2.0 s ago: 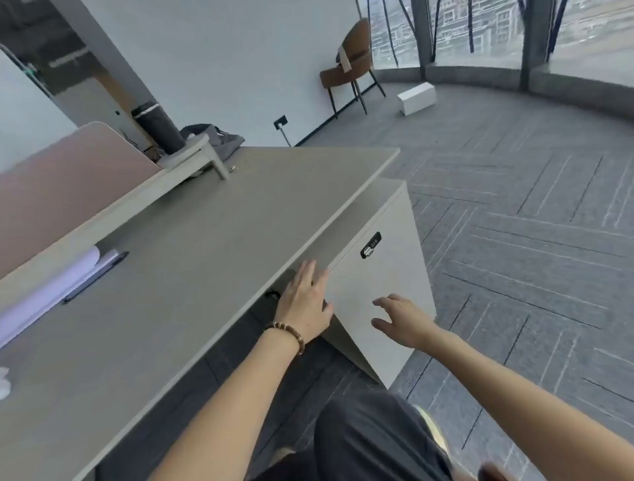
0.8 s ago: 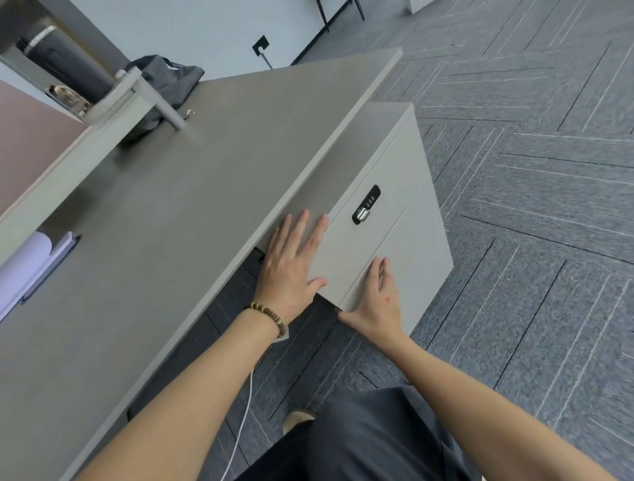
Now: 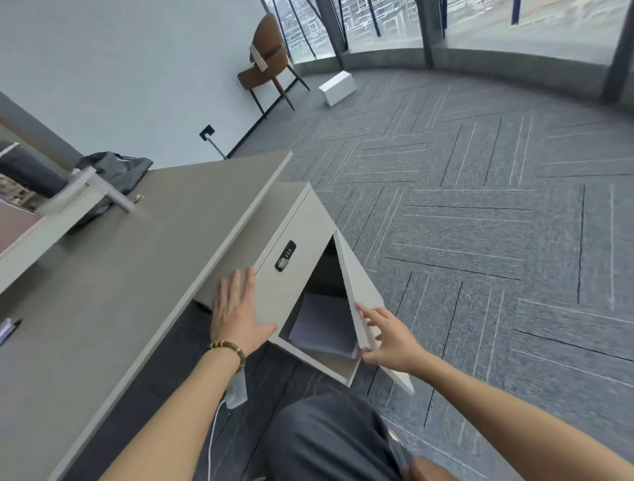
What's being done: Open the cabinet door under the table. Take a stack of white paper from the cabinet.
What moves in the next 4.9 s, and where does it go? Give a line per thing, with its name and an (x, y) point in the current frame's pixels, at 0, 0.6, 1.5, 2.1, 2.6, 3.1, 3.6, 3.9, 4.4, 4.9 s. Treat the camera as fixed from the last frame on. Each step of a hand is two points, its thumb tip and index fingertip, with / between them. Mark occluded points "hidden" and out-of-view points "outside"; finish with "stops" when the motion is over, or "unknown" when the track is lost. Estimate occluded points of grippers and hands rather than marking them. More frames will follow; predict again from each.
light grey cabinet door: (371, 307) (404, 288) (407, 268) (383, 254) stops
stack of white paper: (324, 324) (324, 324) (324, 324) (324, 324) (324, 324) (324, 324) (330, 318) (332, 320) (353, 330) (362, 336)
left hand: (276, 323)/(246, 266) (298, 333)/(267, 270) (335, 312)/(313, 284) (338, 331)/(323, 312) (347, 341)/(327, 337) (354, 341)/(331, 344) (353, 346)/(331, 351) (352, 344)/(331, 352) (373, 371)/(350, 363) (365, 357)/(365, 369)
right hand: (364, 353)/(356, 305) (443, 291)/(430, 268) (397, 266)/(403, 238) (355, 301)/(357, 287) (352, 317)/(357, 300) (354, 314)/(359, 298) (363, 315)/(362, 307) (359, 319)/(363, 310) (391, 343)/(393, 335) (379, 336)/(385, 338)

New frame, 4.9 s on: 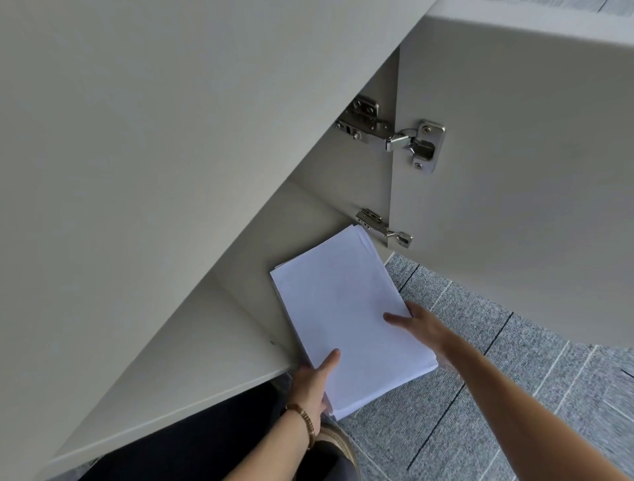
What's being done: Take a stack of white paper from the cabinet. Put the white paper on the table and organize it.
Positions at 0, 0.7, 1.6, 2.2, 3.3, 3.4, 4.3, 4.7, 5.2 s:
stack of white paper: (351, 317) (366, 375) hidden hidden hidden hidden hidden hidden hidden
left hand: (345, 351)/(337, 361) (342, 421)/(339, 396) unknown
right hand: (381, 319)/(385, 314) (401, 367)/(406, 340) unknown

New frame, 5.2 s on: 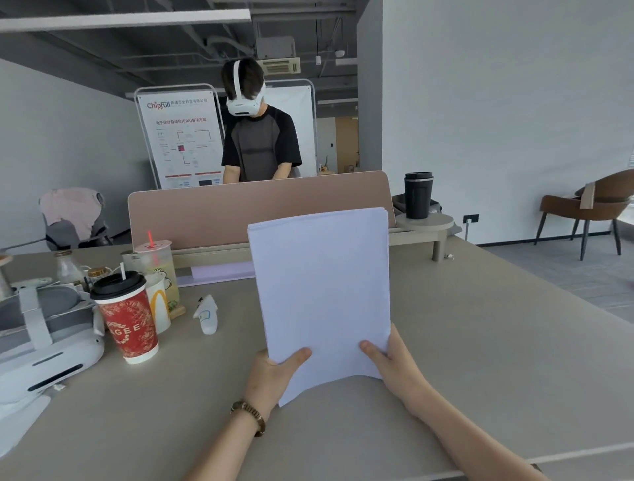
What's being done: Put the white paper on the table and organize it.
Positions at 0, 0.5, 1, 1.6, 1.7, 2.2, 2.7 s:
stack of white paper: (323, 300) (403, 320) (483, 303) (491, 296) (491, 293) (488, 287) (489, 286)
left hand: (310, 352)/(307, 344) (389, 341)/(378, 323) (479, 316)/(458, 309) (489, 302)/(454, 299) (489, 301)/(453, 299) (482, 292)/(448, 292) (476, 279)/(450, 288)
right hand: (362, 342)/(365, 319) (446, 331)/(448, 333) (522, 311)/(543, 318) (530, 296)/(540, 300) (531, 294)/(541, 298) (528, 286)/(538, 290) (529, 279)/(539, 288)

